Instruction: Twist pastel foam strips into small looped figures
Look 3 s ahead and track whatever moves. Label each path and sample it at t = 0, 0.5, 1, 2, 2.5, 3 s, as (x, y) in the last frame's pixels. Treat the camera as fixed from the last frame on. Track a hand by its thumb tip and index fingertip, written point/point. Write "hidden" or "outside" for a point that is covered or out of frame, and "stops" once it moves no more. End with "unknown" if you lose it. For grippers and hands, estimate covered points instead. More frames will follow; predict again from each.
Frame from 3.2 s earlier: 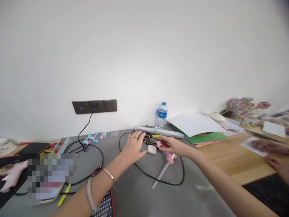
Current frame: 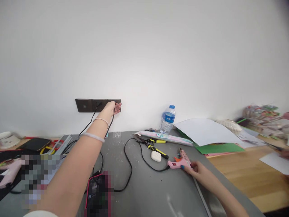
pink hot glue gun: (183, 162) (185, 163) (192, 167) (202, 168) (209, 168) (210, 170)
smartphone in pink case: (98, 195) (98, 195) (98, 195) (100, 199) outside outside
left hand: (115, 103)/(118, 103) (116, 104)/(118, 104) (94, 157)/(102, 152) (102, 210)/(99, 177) (91, 201)/(85, 179) outside/(80, 202)
right hand: (183, 164)/(190, 168) (192, 168)/(190, 166) (187, 174)/(185, 172) (201, 180)/(210, 180) (207, 181)/(202, 172) (207, 180)/(204, 173)

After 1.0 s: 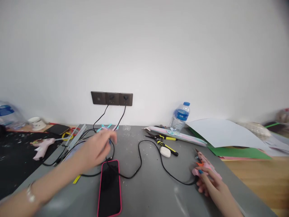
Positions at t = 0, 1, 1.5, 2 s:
pink hot glue gun: (204, 166) (216, 168) (224, 169) (225, 171)
smartphone in pink case: (110, 188) (113, 179) (95, 202) (89, 206)
left hand: (109, 143)/(117, 140) (114, 189)/(111, 162) (105, 180)/(100, 162) (89, 192)/(97, 179)
right hand: (198, 171)/(196, 170) (214, 179)/(224, 181) (221, 181)/(215, 171) (221, 180)/(218, 173)

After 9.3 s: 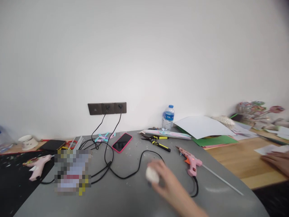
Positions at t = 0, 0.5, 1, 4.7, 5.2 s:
pink hot glue gun: (191, 162) (191, 162) (194, 161) (193, 174) (193, 174)
white earbud case: (152, 175) (169, 144) (170, 145) (170, 145) hidden
bundle of pastel strips: (166, 134) (166, 134) (166, 134) outside (155, 216)
clear plastic bag: (166, 134) (166, 134) (166, 134) (171, 216) (155, 216)
right hand: (156, 180)/(148, 168) (175, 146)/(174, 147) (191, 166)/(195, 178) (181, 178)/(190, 183) (153, 169)/(167, 167)

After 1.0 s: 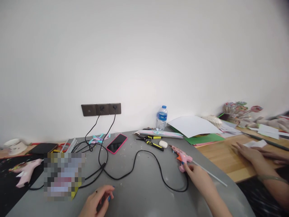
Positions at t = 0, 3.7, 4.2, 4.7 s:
pink hot glue gun: (183, 159) (181, 171) stops
bundle of pastel strips: (160, 133) (160, 216) (146, 215) (156, 158)
clear plastic bag: (160, 133) (160, 213) (146, 215) (153, 158)
white paper label card: hidden outside outside (92, 215)
left hand: (109, 196)/(115, 189) outside/(116, 191) outside outside/(83, 211)
right hand: (183, 164)/(186, 176) (172, 176)/(180, 180) (146, 169)/(159, 166) (159, 140)/(170, 143)

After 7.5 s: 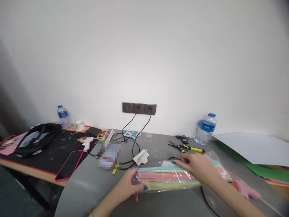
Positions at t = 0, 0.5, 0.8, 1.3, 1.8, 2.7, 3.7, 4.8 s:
bundle of pastel strips: (174, 178) (171, 178) (169, 175) (168, 173) (164, 166) (168, 165) (165, 165) (138, 161)
clear plastic bag: (176, 176) (176, 177) (176, 174) (173, 172) (169, 164) (172, 163) (173, 163) (179, 135)
left hand: (147, 186)/(148, 175) (139, 185)/(143, 178) (136, 181)/(138, 167) (138, 175)/(139, 163) (139, 169)/(139, 162) (138, 167)/(141, 157) (136, 158)/(135, 156) (118, 173)/(115, 156)
right hand: (174, 159)/(188, 168) (177, 161)/(190, 170) (177, 159)/(191, 169) (174, 157)/(186, 167) (170, 152)/(180, 160) (175, 150)/(187, 156) (177, 152)/(189, 161) (186, 139)/(183, 132)

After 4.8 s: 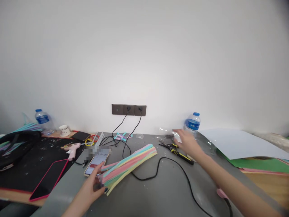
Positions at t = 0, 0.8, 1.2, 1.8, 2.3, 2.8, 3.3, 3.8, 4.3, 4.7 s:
bundle of pastel strips: (129, 166) (129, 172) (136, 184) (143, 174) (135, 166) (150, 146) (160, 163) (162, 159) (162, 142) (173, 133)
clear plastic bag: (168, 136) (179, 139) (179, 139) (179, 139) (179, 139) (176, 138) (174, 130) (157, 128) (162, 127) (162, 127)
white paper label card: (132, 158) (132, 158) (137, 166) (177, 123) (182, 143) (175, 136) (170, 131) (147, 132) stops
left hand: (106, 183)/(104, 163) (79, 202)/(86, 191) (123, 190)/(123, 169) (124, 195)/(127, 185) (126, 186)/(128, 177) (142, 157)/(143, 151) (138, 163)/(143, 160) (147, 160)/(150, 155) (151, 146)/(155, 141) (151, 140)/(155, 132)
right hand: (174, 139)/(171, 132) (141, 164)/(135, 161) (141, 179)/(139, 167) (178, 137)/(175, 129) (192, 153)/(185, 149) (181, 143)/(177, 132) (173, 132)/(172, 129) (149, 128)/(148, 125) (167, 151)/(160, 139) (192, 133)/(188, 130)

